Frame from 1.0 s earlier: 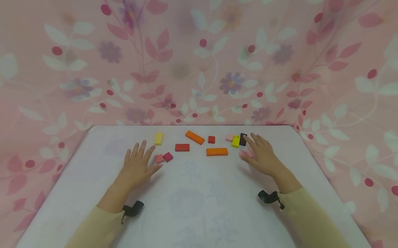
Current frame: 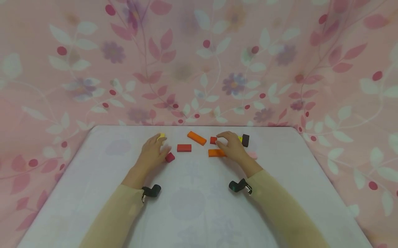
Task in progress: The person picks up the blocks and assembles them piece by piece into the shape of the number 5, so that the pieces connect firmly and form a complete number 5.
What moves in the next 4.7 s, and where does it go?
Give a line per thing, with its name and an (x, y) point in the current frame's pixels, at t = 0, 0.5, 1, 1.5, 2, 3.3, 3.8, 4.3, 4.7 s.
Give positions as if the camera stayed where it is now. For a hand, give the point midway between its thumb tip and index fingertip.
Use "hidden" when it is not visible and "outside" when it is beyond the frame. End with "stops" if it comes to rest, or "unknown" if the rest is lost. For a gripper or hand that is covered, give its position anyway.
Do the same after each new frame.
pale yellow block: (162, 136) (162, 136) (161, 137) (163, 139) (171, 138) (187, 140) stops
left hand: (165, 143) (161, 138) (160, 136) (158, 135) (170, 136) (186, 141) (187, 141) stops
right hand: (215, 140) (205, 138) (201, 137) (199, 141) (200, 141) (205, 141) stops

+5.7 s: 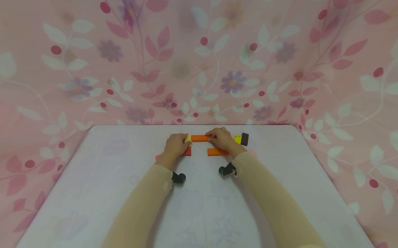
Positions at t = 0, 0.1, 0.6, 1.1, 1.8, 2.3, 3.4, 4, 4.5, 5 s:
right hand: (205, 137) (205, 137) (206, 137) (213, 136) (216, 138) (215, 137) (214, 137) (214, 137) (216, 136) (216, 143)

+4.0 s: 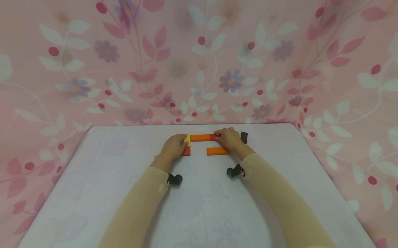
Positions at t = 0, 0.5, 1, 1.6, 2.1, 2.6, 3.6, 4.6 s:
long orange block: (217, 151) (217, 151) (217, 151) (216, 150) (216, 150) (216, 150) (211, 154) (205, 154)
left hand: (186, 139) (184, 140) (178, 145) (178, 151) (182, 151) (183, 154) stops
right hand: (213, 136) (215, 136) (215, 143) (215, 147) (214, 148) (215, 149) (212, 154) (205, 154)

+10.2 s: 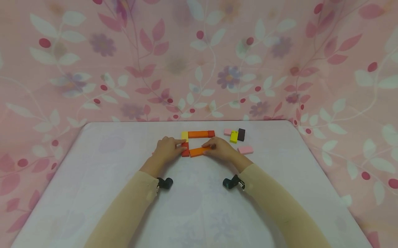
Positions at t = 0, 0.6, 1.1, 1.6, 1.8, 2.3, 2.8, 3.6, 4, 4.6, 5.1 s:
small light pink square block: (227, 132) (227, 132) (227, 132) (227, 132) (227, 132) (227, 132) (227, 132) (226, 134) (224, 135) (220, 142) (216, 150)
right hand: (201, 150) (201, 151) (201, 151) (205, 145) (212, 137) (224, 130) (225, 130) (224, 132) (222, 133) (218, 143) (214, 149)

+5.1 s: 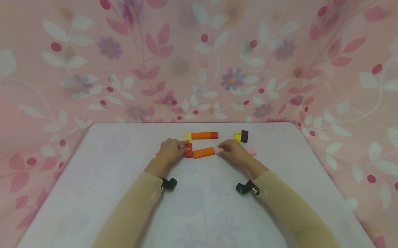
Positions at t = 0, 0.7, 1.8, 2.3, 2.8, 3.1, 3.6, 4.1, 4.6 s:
right hand: (217, 151) (216, 151) (215, 152) (215, 152) (215, 152) (215, 152) (215, 152) (215, 152) (221, 143)

